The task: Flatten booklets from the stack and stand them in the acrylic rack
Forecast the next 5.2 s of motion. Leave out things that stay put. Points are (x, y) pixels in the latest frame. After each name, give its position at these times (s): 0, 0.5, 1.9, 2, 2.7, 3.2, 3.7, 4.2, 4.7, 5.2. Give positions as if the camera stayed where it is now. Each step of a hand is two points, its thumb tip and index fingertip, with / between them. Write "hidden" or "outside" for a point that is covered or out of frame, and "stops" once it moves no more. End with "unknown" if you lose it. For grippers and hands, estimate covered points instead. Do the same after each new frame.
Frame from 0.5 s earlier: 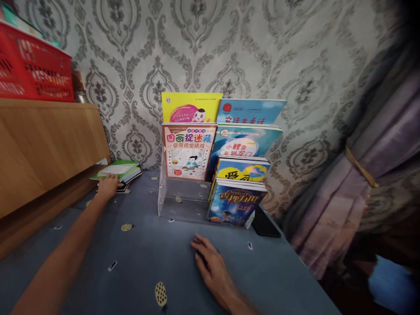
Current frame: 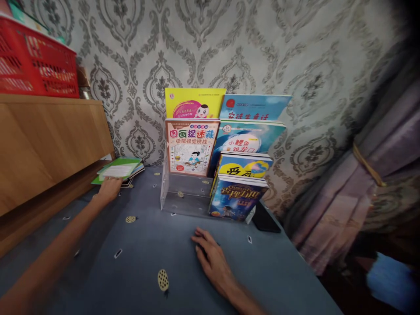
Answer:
green booklet with white panel: (118, 171) (123, 210) (165, 300) (179, 298) (216, 301) (216, 301) (214, 296) (209, 278) (209, 283) (209, 282)
left hand: (117, 184)/(120, 183) (128, 229)/(130, 230) (157, 246)/(160, 233) (168, 248)/(171, 235) (190, 251)/(199, 243) (193, 249)/(199, 241) (194, 245)/(198, 238) (205, 243)/(211, 235) (204, 247)/(207, 236) (193, 238)/(196, 231)
right hand: (198, 248)/(190, 239) (197, 247)/(188, 240) (192, 263)/(181, 253) (192, 265)/(181, 256) (191, 258)/(190, 235) (202, 251)/(201, 232) (217, 245)/(213, 230) (215, 239)/(211, 225) (216, 243)/(212, 229) (221, 245)/(215, 230)

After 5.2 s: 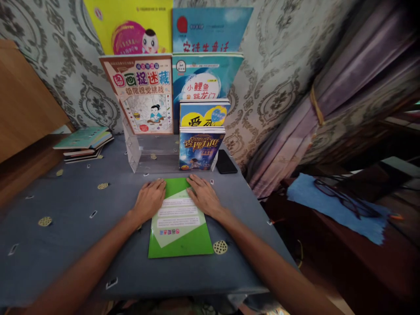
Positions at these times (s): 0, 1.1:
left hand: (163, 189)/(167, 184) (204, 247)/(212, 223)
right hand: (188, 189)/(185, 179) (200, 185)/(192, 175)

